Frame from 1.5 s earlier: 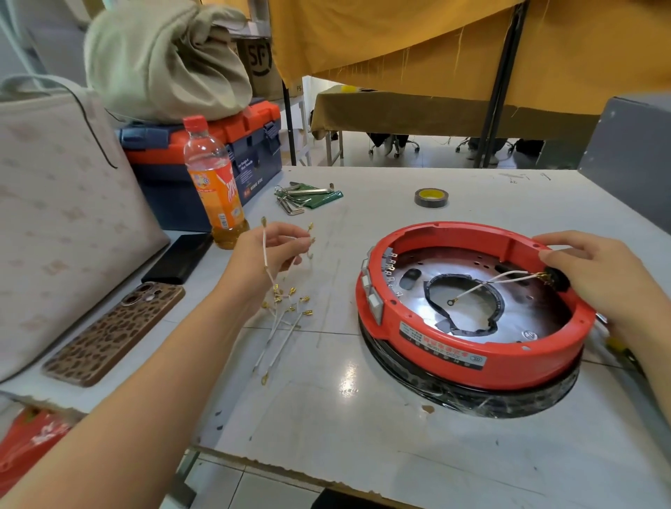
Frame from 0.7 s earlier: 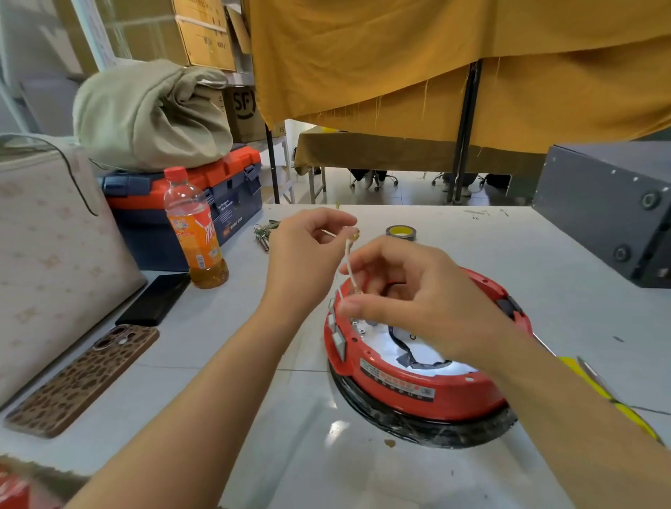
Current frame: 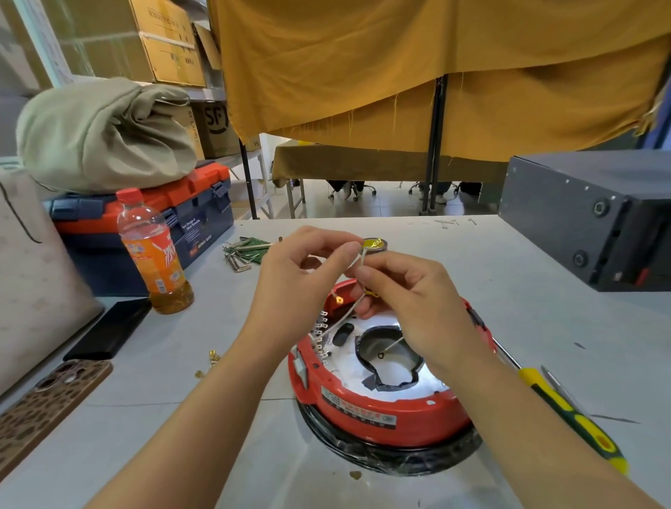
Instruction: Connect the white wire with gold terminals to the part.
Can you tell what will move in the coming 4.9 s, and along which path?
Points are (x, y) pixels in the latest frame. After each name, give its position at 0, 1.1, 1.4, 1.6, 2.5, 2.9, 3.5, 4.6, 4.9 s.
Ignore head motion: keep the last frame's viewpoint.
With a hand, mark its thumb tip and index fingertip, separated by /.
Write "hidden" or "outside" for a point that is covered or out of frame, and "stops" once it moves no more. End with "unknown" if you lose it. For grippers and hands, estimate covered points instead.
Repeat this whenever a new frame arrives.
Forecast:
white wire with gold terminals: (354, 294) (336, 277) (344, 283) (350, 288) (346, 285) (347, 285) (345, 287) (349, 282) (351, 279)
round red and black cooker base: (388, 367) (383, 370) (377, 369) stops
left hand: (352, 244)/(363, 237) (447, 313)/(444, 318) (442, 330)/(440, 333) (438, 330)/(437, 334) (446, 327)/(443, 330) (445, 326)/(443, 330) stops
right hand: (357, 268)/(342, 269) (445, 292)/(447, 279) (458, 298)/(436, 295) stops

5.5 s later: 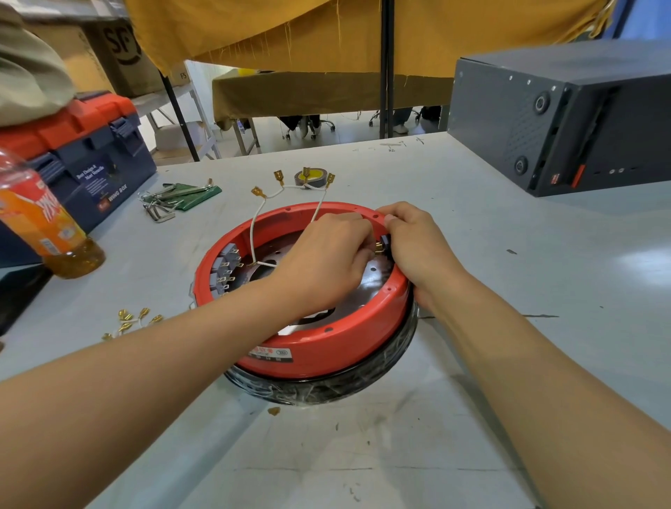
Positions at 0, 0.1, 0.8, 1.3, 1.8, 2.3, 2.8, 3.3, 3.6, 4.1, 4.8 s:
white wire with gold terminals: (257, 214) (256, 219) (257, 215) (264, 209) (266, 207) (282, 264) (273, 252) (269, 258) (276, 238) (300, 228) (313, 230)
round red and black cooker base: (307, 302) (306, 301) (307, 301) (308, 300) (308, 302) (312, 297) (309, 296) (310, 303) (318, 309) (329, 303) (337, 303)
left hand: (367, 245)/(365, 250) (367, 245)/(365, 251) (367, 250)/(373, 253) (369, 246)/(369, 251) (365, 247)/(379, 248) (281, 228)/(287, 228) (263, 239)/(276, 229) (260, 251)/(268, 244) (273, 242)/(269, 231) (288, 239)/(292, 235) (295, 242)/(307, 236)
right hand: (389, 218)/(368, 215) (389, 217)/(369, 214) (388, 218)/(367, 218) (385, 216)/(369, 214) (387, 220)/(366, 201) (389, 218)/(370, 201) (391, 217)/(375, 202) (391, 228)/(382, 215) (394, 232)/(388, 204) (352, 221)/(353, 198) (390, 212)/(373, 206)

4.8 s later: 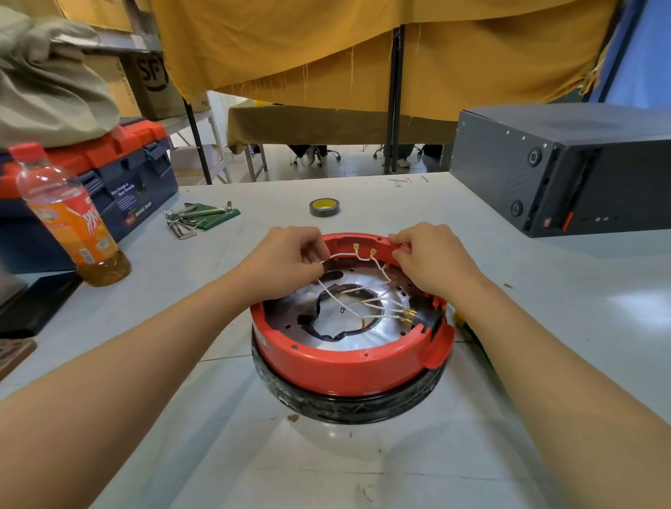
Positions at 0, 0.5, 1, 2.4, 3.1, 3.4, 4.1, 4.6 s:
white wire with gold terminals: (332, 256) (330, 262) (315, 267) (319, 247) (320, 250) (319, 256) (316, 265) (335, 281)
round red and black cooker base: (350, 323) (349, 319) (354, 319) (337, 337) stops
left hand: (316, 265)/(327, 261) (315, 268)/(321, 266) (294, 272)/(304, 271) (304, 238)/(310, 240) (312, 243)/(308, 246) (308, 256)/(316, 250) (292, 260)/(317, 252) (328, 268)/(334, 264)
right hand: (401, 244)/(385, 237) (423, 261)/(411, 256) (432, 260)/(419, 255) (405, 254)/(402, 252) (351, 258)/(345, 246) (357, 256)/(349, 256) (352, 262)/(343, 265) (335, 272)/(329, 269)

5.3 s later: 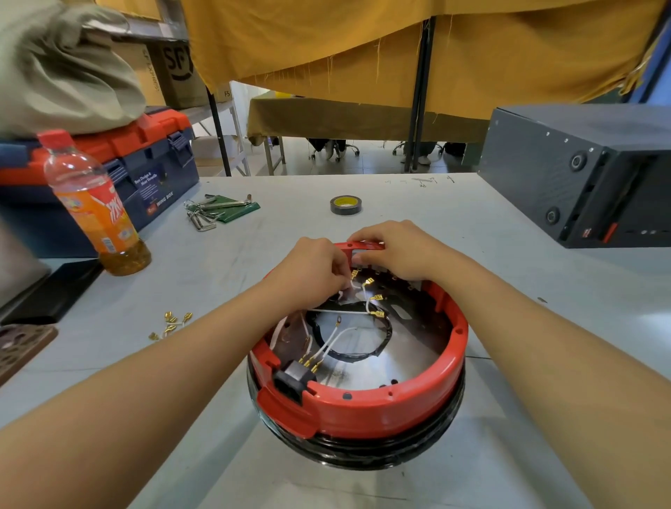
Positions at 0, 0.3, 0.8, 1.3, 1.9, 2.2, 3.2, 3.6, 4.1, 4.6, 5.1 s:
white wire with gold terminals: (362, 293) (357, 303) (366, 314) (367, 318) (383, 316) (383, 316) (380, 318) (378, 318) (378, 315) (385, 317) (389, 317)
round red and black cooker base: (356, 349) (334, 353) stops
left hand: (346, 274)/(351, 280) (359, 277)/(361, 283) (379, 290)/(374, 293) (375, 293)/(371, 299) (382, 290)/(376, 299) (381, 288)/(376, 298) (382, 284)/(378, 293) stops
right hand: (350, 254)/(343, 240) (362, 260)/(365, 246) (379, 255)/(386, 259) stops

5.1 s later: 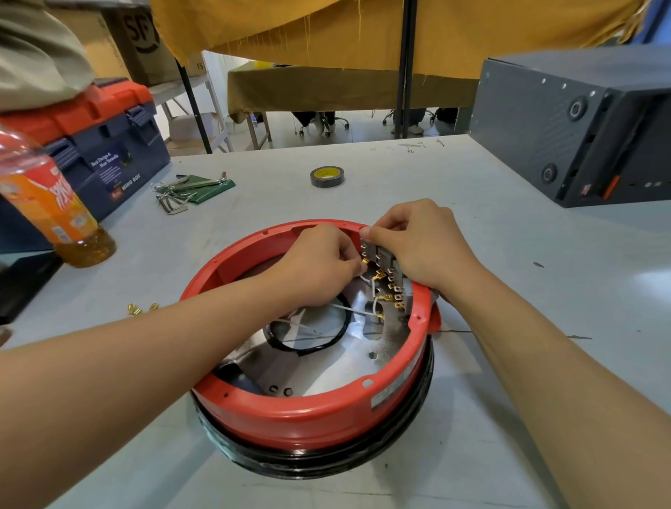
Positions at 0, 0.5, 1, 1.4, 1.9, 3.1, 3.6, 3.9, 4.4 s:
white wire with gold terminals: (372, 294) (370, 293) (370, 292) (368, 292) (369, 290) (369, 291) (364, 303) (355, 299) (354, 295)
left hand: (364, 258)/(361, 269) (365, 259)/(366, 267) (356, 262)/(364, 264) (355, 259)/(364, 262) (356, 261)/(365, 259) (367, 264)/(366, 264) (383, 279)/(372, 283) (376, 277)/(373, 280) (374, 269)/(373, 278)
right hand: (360, 222)/(367, 232) (360, 223)/(369, 232) (360, 222)/(368, 230) (359, 223)/(368, 231) (360, 222)/(368, 230) (363, 224)/(370, 227) (370, 237)/(368, 230) (371, 234)/(372, 236) (376, 234)/(397, 253)

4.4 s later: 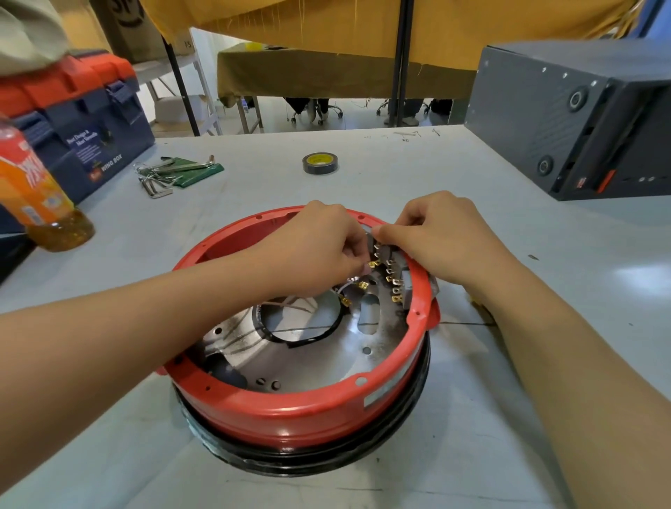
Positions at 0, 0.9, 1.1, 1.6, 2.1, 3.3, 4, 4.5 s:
white wire with gold terminals: (347, 285) (352, 286) (352, 285) (355, 288) (351, 292) (361, 289) (364, 288) (373, 287)
round red and black cooker base: (300, 336) (295, 315) (294, 316) (297, 330) stops
right hand: (371, 222)/(392, 242) (378, 222)/(396, 233) (368, 220)/(369, 211) (370, 223)/(352, 222) (369, 224)/(353, 223) (367, 223)/(382, 233) (370, 218)/(390, 243) (369, 219)/(390, 243)

